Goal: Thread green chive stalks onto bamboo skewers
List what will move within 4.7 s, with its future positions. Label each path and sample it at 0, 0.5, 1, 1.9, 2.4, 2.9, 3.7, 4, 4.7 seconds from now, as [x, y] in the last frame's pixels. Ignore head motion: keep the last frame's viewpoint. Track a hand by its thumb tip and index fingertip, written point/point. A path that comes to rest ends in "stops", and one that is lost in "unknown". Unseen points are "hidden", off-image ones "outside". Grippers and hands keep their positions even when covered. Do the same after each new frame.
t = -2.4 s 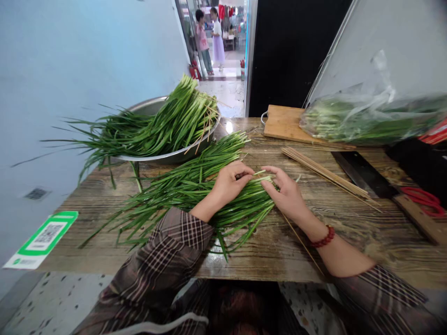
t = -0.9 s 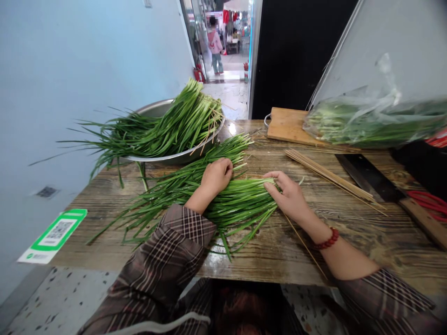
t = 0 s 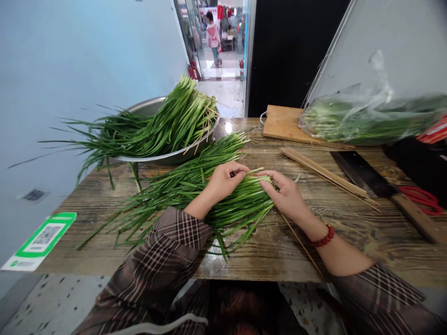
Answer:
skewered bunch of green chives: [239, 200] [238, 200] [239, 200] [239, 200] [242, 203] [233, 188] [233, 202] [232, 202] [223, 213]
bamboo skewer: [290, 226] [289, 226] [290, 226] [291, 228] [288, 221] [283, 186] [297, 168] [295, 164] [287, 170]
left hand: [245, 173]/[250, 173] [249, 175]/[253, 175] [249, 175]/[255, 175] [252, 179]/[256, 180] [260, 181]/[262, 184] [244, 159]/[241, 166] [247, 152]/[233, 173] [250, 150]/[221, 175] [238, 158]/[224, 183]
right hand: [262, 183]/[257, 176] [262, 183]/[256, 177] [262, 183]/[256, 177] [262, 183]/[259, 173] [267, 177]/[259, 173] [272, 182]/[264, 182] [283, 172]/[267, 174] [279, 167]/[271, 177] [278, 173]/[278, 188]

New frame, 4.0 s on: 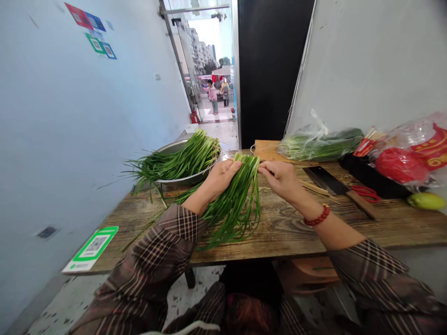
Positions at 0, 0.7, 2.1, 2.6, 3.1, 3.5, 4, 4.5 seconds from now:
skewered bunch of green chives: [238, 189] [233, 194] [236, 162] [195, 141] [215, 144] [164, 127] [185, 137] hidden
bamboo skewer: [265, 168] [261, 170] [260, 142] [245, 124] [195, 85] [102, 35] hidden hidden
left hand: [244, 162]/[232, 177] [239, 164]/[233, 179] [241, 171]/[233, 141] [206, 150]/[208, 143] [228, 136]/[224, 134] [171, 111]/[167, 111] [188, 144]/[181, 134] unknown
right hand: [258, 170]/[256, 177] [257, 171]/[259, 180] [251, 124]/[248, 131] [263, 144]/[259, 144] [215, 176]/[220, 151] [231, 192]/[227, 194] [252, 190]/[248, 191] [254, 187]/[250, 186]

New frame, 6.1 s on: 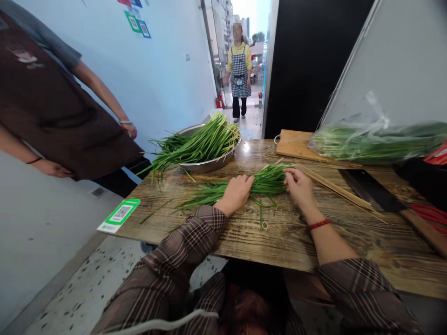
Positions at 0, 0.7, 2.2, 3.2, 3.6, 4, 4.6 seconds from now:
loose bunch of green chives: [244, 185] [251, 191] [242, 187] [252, 188] [250, 182] [240, 185] [235, 186]
metal basin of chives: [205, 150] [207, 150] [218, 151] [204, 149] stops
left hand: [249, 192]/[255, 180] [197, 180]/[203, 178] unknown

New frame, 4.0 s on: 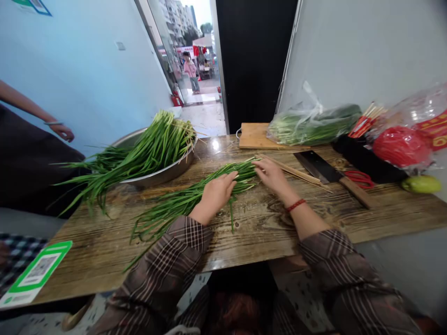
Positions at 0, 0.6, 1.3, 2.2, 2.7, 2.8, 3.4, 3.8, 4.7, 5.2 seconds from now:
bundle of bamboo skewers: [292, 171] [285, 169] [291, 160] [306, 171] [301, 172] stops
bamboo skewer: hidden hidden hidden hidden [272, 172] [269, 186] [272, 246] [271, 250] stops
left hand: [234, 183]/[237, 172] [230, 184]/[234, 183] [226, 180]/[229, 176] [226, 185]/[226, 183] [232, 189]/[231, 192] [231, 189]/[232, 192] [238, 195]/[241, 197] [241, 198]/[244, 200] stops
right hand: [256, 170]/[250, 165] [277, 167]/[278, 165] [282, 160]/[285, 159] [286, 168]/[287, 172] [267, 163]/[264, 159] [263, 168]/[261, 166] [252, 208]/[247, 199] [250, 206]/[244, 199] [252, 209]/[245, 199] [252, 209]/[245, 200]

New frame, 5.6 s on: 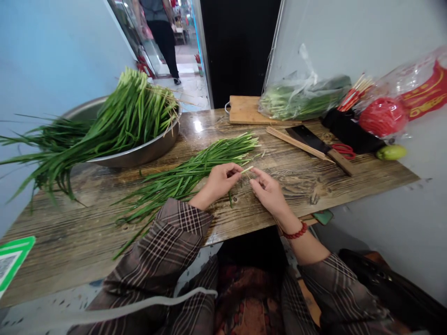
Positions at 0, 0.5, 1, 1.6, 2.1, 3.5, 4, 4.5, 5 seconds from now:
few green chive stalks: [225, 179] [226, 186] [232, 187] [232, 187] stops
left hand: [241, 175]/[244, 175] [244, 180]/[245, 183] [234, 162]/[237, 159] [238, 168]/[242, 166] [241, 168]/[242, 171] [243, 171]/[244, 174] [247, 177]/[247, 180] [232, 167]/[234, 168] [232, 170]/[238, 168]
right hand: [251, 182]/[248, 168] [250, 182]/[250, 169] [251, 178]/[250, 176] [252, 178]/[249, 174] [252, 179]/[248, 173] [253, 178]/[256, 162] [252, 178]/[254, 170] [248, 181]/[247, 179] [250, 180]/[249, 177]

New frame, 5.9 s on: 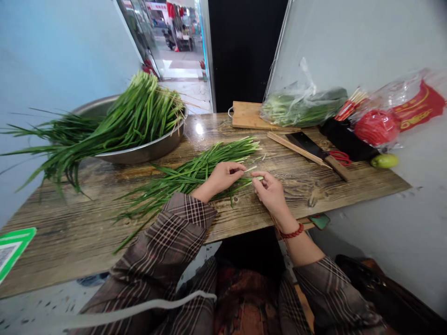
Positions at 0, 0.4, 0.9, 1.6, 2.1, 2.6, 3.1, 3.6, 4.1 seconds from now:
left hand: [244, 173]/[247, 173] [243, 173]/[247, 172] [243, 174]/[248, 174] [230, 168]/[233, 168] [239, 171]/[242, 172] [243, 171]/[246, 174] [243, 173]/[245, 175] [244, 175]/[247, 177] [248, 177]/[251, 181]
right hand: [253, 180]/[251, 176] [253, 180]/[251, 177] [254, 180]/[256, 165] [251, 180]/[251, 175] [252, 179]/[250, 176] [253, 179]/[251, 176] [253, 180]/[251, 177] [254, 180]/[259, 164] [254, 178]/[258, 176]

